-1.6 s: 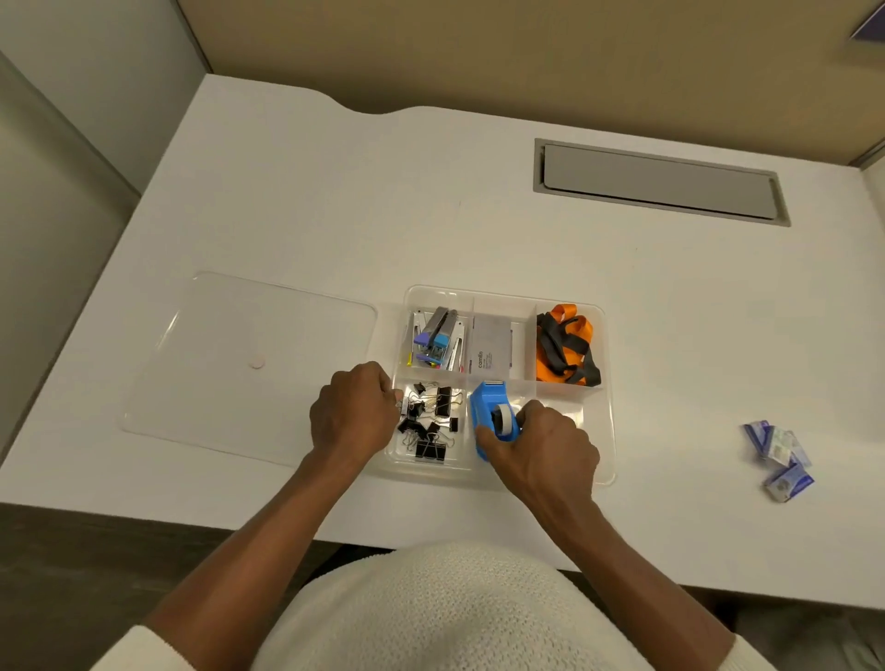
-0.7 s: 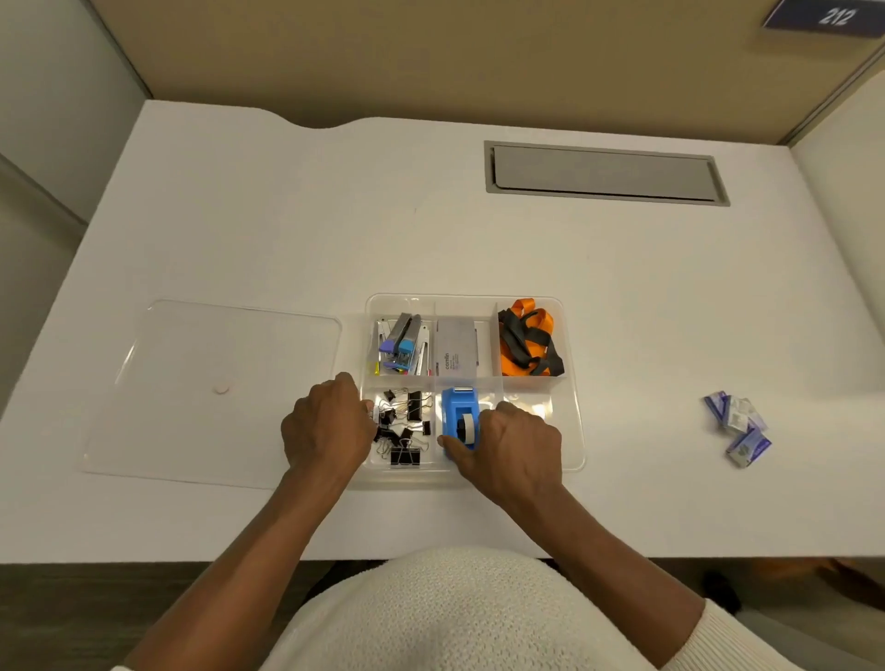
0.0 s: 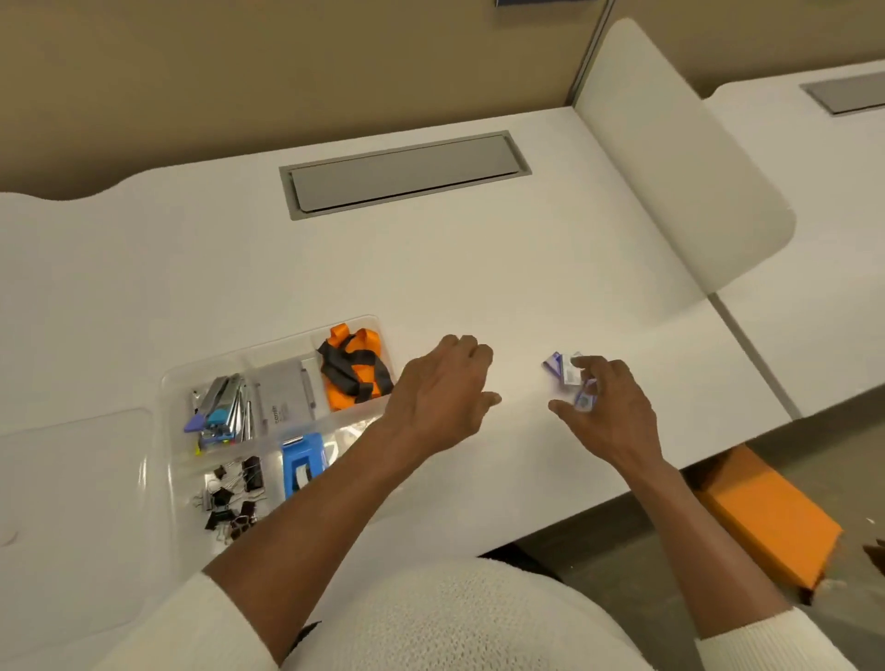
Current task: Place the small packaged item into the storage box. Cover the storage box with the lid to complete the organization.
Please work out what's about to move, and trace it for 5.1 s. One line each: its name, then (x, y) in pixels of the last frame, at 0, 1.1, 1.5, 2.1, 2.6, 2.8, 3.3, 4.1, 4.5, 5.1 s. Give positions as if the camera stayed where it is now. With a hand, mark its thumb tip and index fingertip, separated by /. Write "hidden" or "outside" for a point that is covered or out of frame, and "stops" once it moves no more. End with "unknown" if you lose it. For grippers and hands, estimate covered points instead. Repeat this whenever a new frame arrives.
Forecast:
small purple and white packets: (564, 367) hidden hidden (411, 404) (375, 428) (377, 449) (354, 461) stops
small purple and white packets: (586, 397) (600, 369) (598, 369) (477, 393) (405, 413) (400, 421) (385, 447) (393, 442) stops
left hand: (497, 389)/(479, 362) (551, 390)/(579, 357) (545, 378)/(550, 366) (425, 403)/(396, 403) (389, 419)/(343, 426) (378, 419)/(347, 460) (282, 462)/(265, 482) (140, 519)/(135, 547) outside outside
right hand: (549, 403)/(576, 364) (587, 382)/(601, 362) (585, 381)/(602, 372) (459, 396)/(473, 385) (388, 425)/(398, 406) (390, 414)/(400, 409) (390, 449)/(383, 441) (361, 478)/(351, 446) (202, 468)/(204, 470) (64, 540)/(110, 466)

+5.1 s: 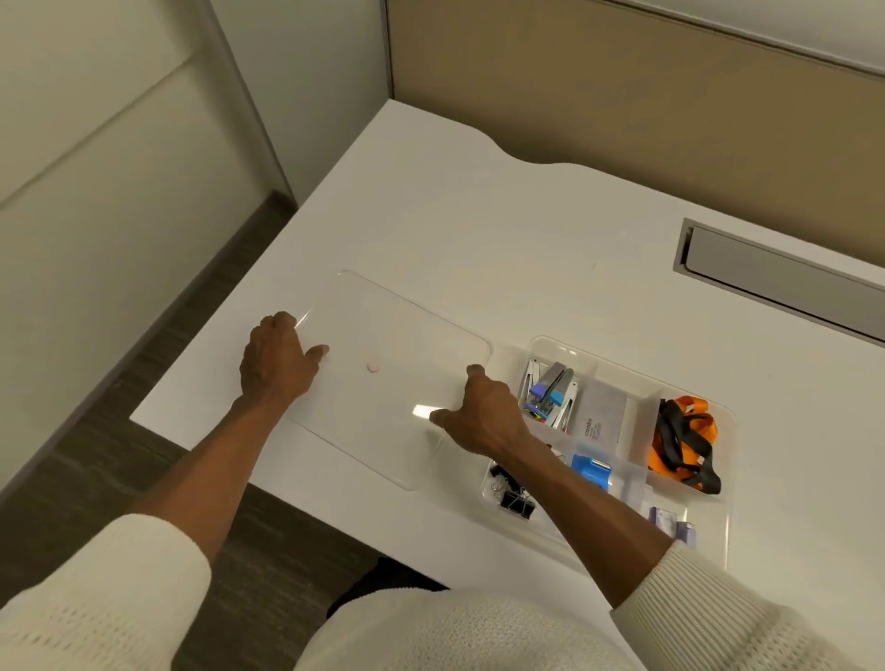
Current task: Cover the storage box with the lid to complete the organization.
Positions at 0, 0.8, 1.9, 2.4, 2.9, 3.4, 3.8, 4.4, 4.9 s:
clear plastic lid: (373, 369) (354, 365) (629, 373) (614, 451) (608, 452) stops
left hand: (327, 351)/(291, 332) (290, 322)/(262, 324) (527, 349)/(525, 287) (504, 433)/(521, 379) (506, 437)/(517, 384) (573, 449)/(522, 388) (594, 480)/(524, 387) (596, 476)/(555, 383) (595, 493)/(575, 352)
right hand: (431, 410)/(470, 378) (453, 374)/(467, 362) (761, 467)/(777, 439) (715, 548)/(744, 522) (697, 543)/(737, 522) (696, 544)/(737, 519) (664, 543)/(731, 500) (669, 493)/(720, 455) (650, 459)/(714, 406)

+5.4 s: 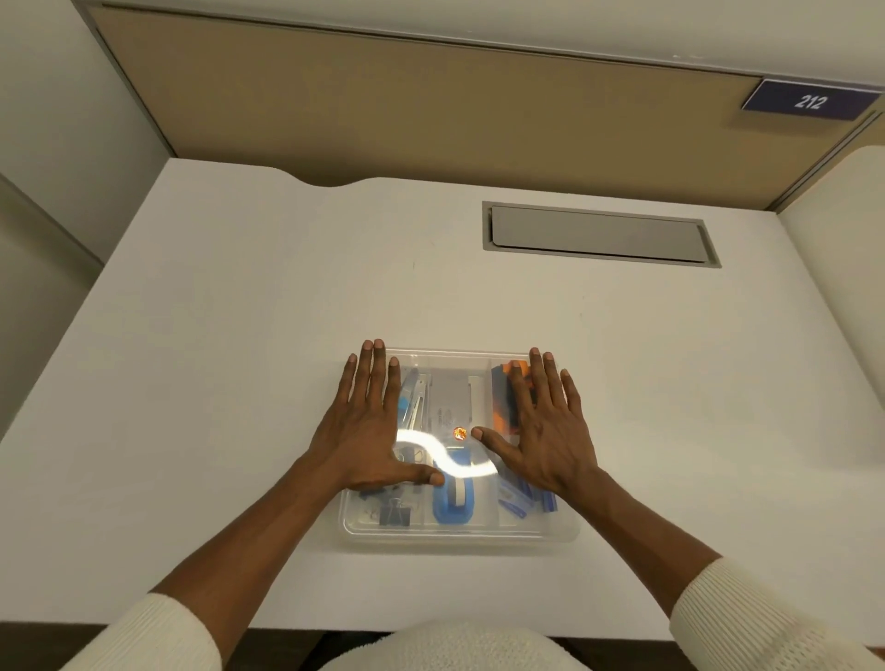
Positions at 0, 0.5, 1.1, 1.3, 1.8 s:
left hand: (441, 474)/(394, 356) (440, 480)/(423, 351) (441, 468)/(399, 372) (438, 470)/(393, 378) (440, 472)/(395, 379)
right hand: (480, 427)/(518, 361) (463, 426)/(497, 355) (467, 459)/(500, 386) stops

